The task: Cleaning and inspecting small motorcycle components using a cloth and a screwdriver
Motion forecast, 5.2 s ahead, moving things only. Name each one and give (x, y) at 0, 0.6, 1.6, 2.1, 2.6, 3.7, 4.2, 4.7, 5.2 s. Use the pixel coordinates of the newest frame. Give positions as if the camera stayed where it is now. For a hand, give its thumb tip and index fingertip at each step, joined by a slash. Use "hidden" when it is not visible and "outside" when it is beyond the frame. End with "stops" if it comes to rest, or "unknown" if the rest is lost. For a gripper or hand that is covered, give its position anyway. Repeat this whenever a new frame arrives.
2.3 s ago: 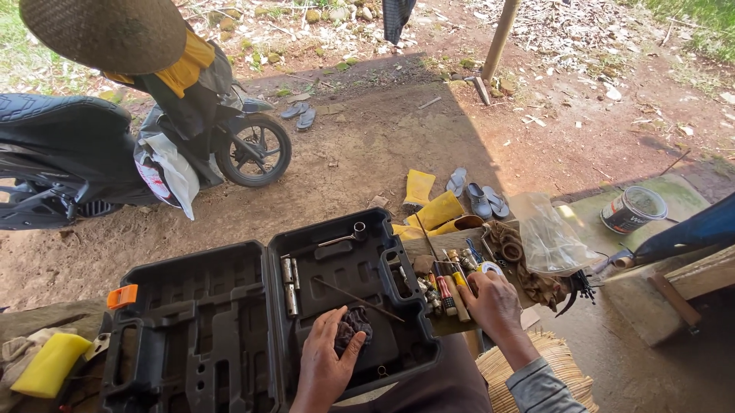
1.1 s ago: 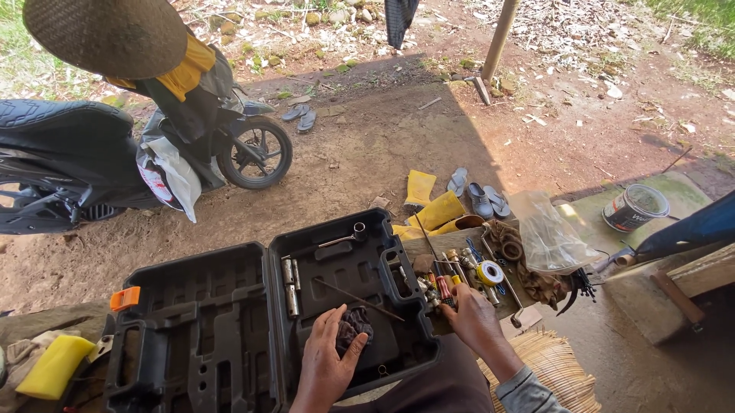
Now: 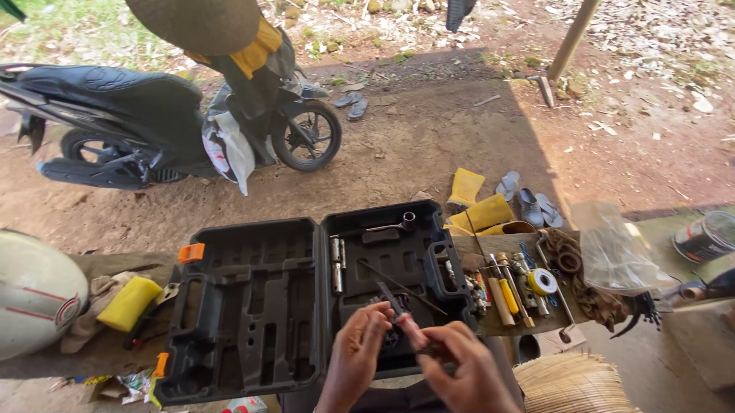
dark cloth rag: (388, 327) (388, 327) (388, 327) (388, 327) (388, 327) (385, 337) (423, 319) (401, 324) (408, 316)
red screwdriver handle: (413, 334) (332, 329) (310, 331) hidden hidden (328, 315) (357, 315) (365, 309) (356, 304)
blue screwdriver shaft: (389, 298) (329, 298) (301, 300) (293, 306) (262, 317) (325, 287) (361, 283) (371, 278) (357, 269)
long thin dark metal rod: (402, 287) (402, 287) (385, 265) (253, 321) (264, 317) stops
left hand: (380, 317)/(391, 308) (343, 320)/(351, 318) (313, 327)/(328, 320) (300, 334)/(318, 316) (269, 337)/(286, 324) (349, 305)/(351, 313) (379, 313)/(383, 309) (390, 308)/(393, 304) (374, 298)/(381, 280)
right hand: (424, 357)/(418, 338) (382, 320)/(381, 302) (392, 280)/(400, 284) (248, 330)/(256, 339) (299, 310)/(292, 311) (409, 325)/(405, 344) (446, 277)/(442, 293) (407, 302)/(396, 299) (426, 283)/(423, 293)

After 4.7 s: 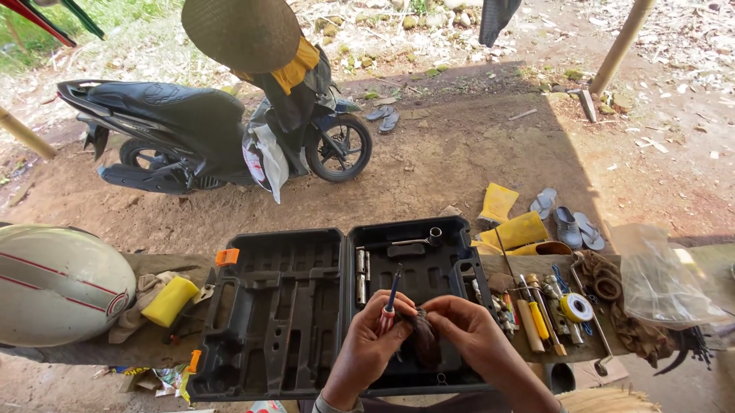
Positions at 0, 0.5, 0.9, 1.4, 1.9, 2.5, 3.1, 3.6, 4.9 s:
dark cloth rag: (423, 337) (426, 330) (425, 328) (428, 325) (443, 303) (406, 299) (410, 295) (411, 302) (414, 313)
red screwdriver handle: (387, 319) (378, 313) (379, 310) (361, 310) (390, 322) (410, 335) (427, 347) (379, 330) (370, 327)
blue screwdriver shaft: (394, 289) (380, 279) (379, 277) (358, 278) (398, 280) (415, 283) (433, 249) (425, 271) (407, 308)
left hand: (412, 320)/(414, 317) (397, 309)/(404, 291) (408, 307)/(406, 305) (391, 309)/(384, 311) (385, 317)/(400, 289) (407, 320)/(396, 295) (431, 355)/(429, 367) (404, 321)/(408, 325) (394, 324)/(391, 310)
right hand: (429, 316)/(419, 312) (449, 298)/(446, 307) (441, 304)/(441, 316) (468, 293)/(462, 291) (489, 275)/(482, 273) (409, 301)/(399, 298) (433, 266)/(435, 288) (426, 283)/(408, 281) (428, 293)/(421, 297)

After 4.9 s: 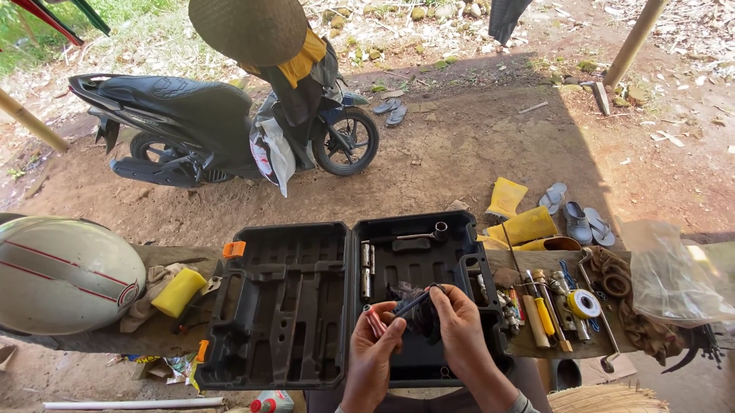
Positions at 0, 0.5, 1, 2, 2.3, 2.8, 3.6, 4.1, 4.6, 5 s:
red screwdriver handle: (374, 322) (372, 327) (391, 336) (398, 342) (394, 338) (393, 342) (388, 335) (385, 338) (384, 346) (395, 345)
blue screwdriver shaft: (411, 304) (402, 305) (415, 309) (410, 321) (418, 318) (410, 315) (419, 314) (414, 315) (412, 322) (421, 326)
left hand: (399, 320)/(396, 306) (387, 314)/(399, 325) (410, 329)/(411, 322) (413, 332)/(415, 323) (415, 330)/(419, 338) (411, 332)/(406, 345) (411, 330)/(410, 338) (410, 331)/(407, 338) (403, 337)/(414, 345) (412, 336)/(425, 342)
right hand: (433, 289)/(426, 293) (436, 292)/(427, 292) (424, 292)/(418, 300) (422, 294)/(417, 288) (424, 295)/(420, 295) (417, 295)/(410, 297) (435, 288)/(427, 283) (428, 298)/(419, 290) (451, 281)/(445, 280) (427, 303)/(427, 311)

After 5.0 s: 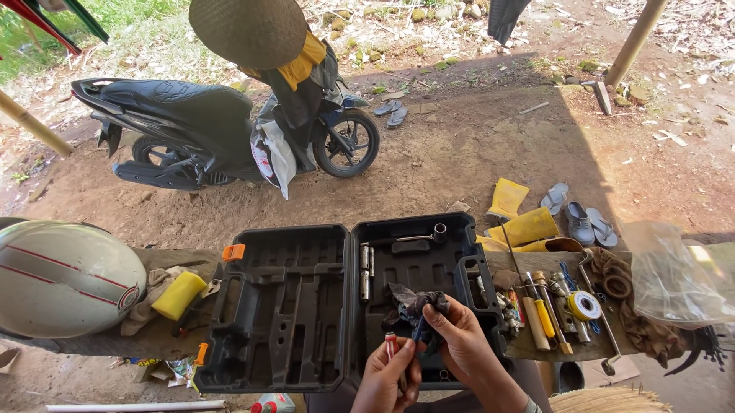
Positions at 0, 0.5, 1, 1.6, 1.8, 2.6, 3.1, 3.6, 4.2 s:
red screwdriver handle: (393, 349) (387, 351) (394, 352) (366, 335) (371, 332) (377, 322) (380, 329) (397, 343) (400, 347)
blue screwdriver shaft: (419, 329) (412, 320) (416, 325) (407, 321) (402, 312) (391, 296) (402, 291) hidden hidden
left hand: (410, 340)/(423, 346) (408, 342)/(407, 347) (414, 342)/(413, 350) (391, 322)/(395, 316) (397, 319)/(397, 307) (404, 311)/(407, 304) (406, 319)/(410, 315) (417, 334)/(425, 334) (415, 337)/(405, 357)
right hand: (425, 307)/(425, 314) (450, 286)/(443, 284) (422, 303)/(423, 309) (428, 304)/(427, 305) (427, 310)/(425, 312) (412, 329)/(406, 324) (425, 316)/(405, 314) (412, 320)/(411, 313) (415, 309)/(410, 312)

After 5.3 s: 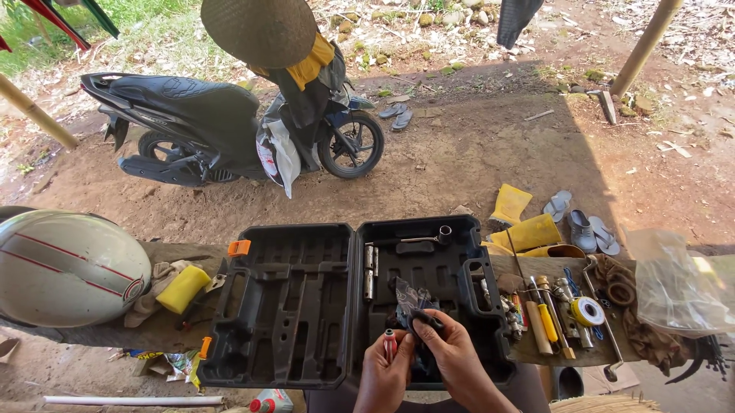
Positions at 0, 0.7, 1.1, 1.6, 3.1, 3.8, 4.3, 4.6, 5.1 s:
dark cloth rag: (415, 310) (406, 314) (407, 312) (405, 313) (466, 310) (437, 327) (425, 329) (427, 321) (429, 307)
red screwdriver handle: (389, 345) (384, 344) (393, 352) (390, 349) (369, 342) (369, 339) (384, 345) stops
blue screwdriver shaft: hidden hidden hidden hidden (397, 307) (397, 303) (418, 305) (415, 311) (410, 321)
left hand: (411, 337)/(417, 346) (407, 339)/(413, 350) (409, 342)/(409, 338) (411, 339)/(413, 353) (387, 333)/(397, 331) (390, 328)/(403, 331) (407, 336)/(410, 345) stops
right hand: (416, 322)/(411, 319) (410, 325)/(408, 332) (412, 320)/(409, 325) (412, 320)/(405, 333) (536, 272)/(477, 247) (421, 328)/(410, 328) (408, 330)/(398, 336) (414, 314)/(408, 329) (418, 298)/(420, 312)

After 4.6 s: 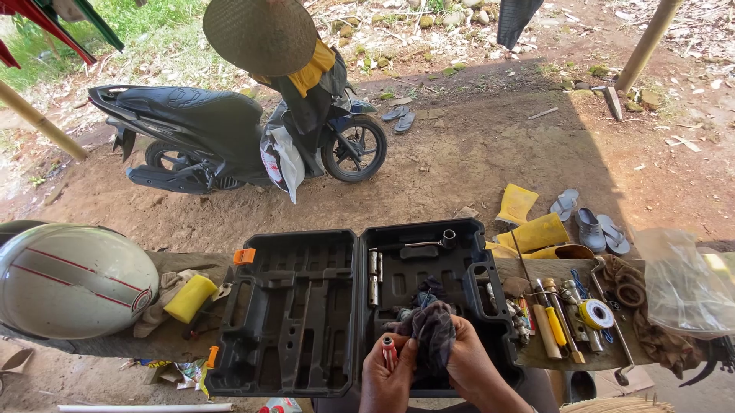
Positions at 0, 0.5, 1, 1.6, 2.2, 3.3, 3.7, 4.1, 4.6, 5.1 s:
dark cloth rag: (431, 328) (432, 314) (432, 312) (430, 311) (429, 316) (425, 318) (420, 320) (421, 320) (423, 317) (425, 313)
red screwdriver handle: (389, 353) (387, 355) (383, 346) (389, 357) (364, 345) (379, 332) (390, 341) (389, 339) (395, 344) (395, 347)
left hand: (413, 340)/(419, 348) (411, 342)/(415, 348) (405, 342)/(417, 351) (410, 344)/(412, 354) (387, 331)/(391, 335) (404, 322)/(408, 324) (411, 333)/(412, 343) (408, 331)/(410, 342) (414, 335)/(412, 347) (414, 339)/(414, 345)
right hand: (418, 321)/(412, 336) (421, 305)/(423, 319) (431, 295)/(432, 310) (423, 292)/(417, 299) (420, 301)/(416, 303) (412, 320)/(410, 315) (414, 318)/(409, 328) (410, 318)/(405, 320) (416, 314)/(418, 323) (422, 304)/(419, 315)

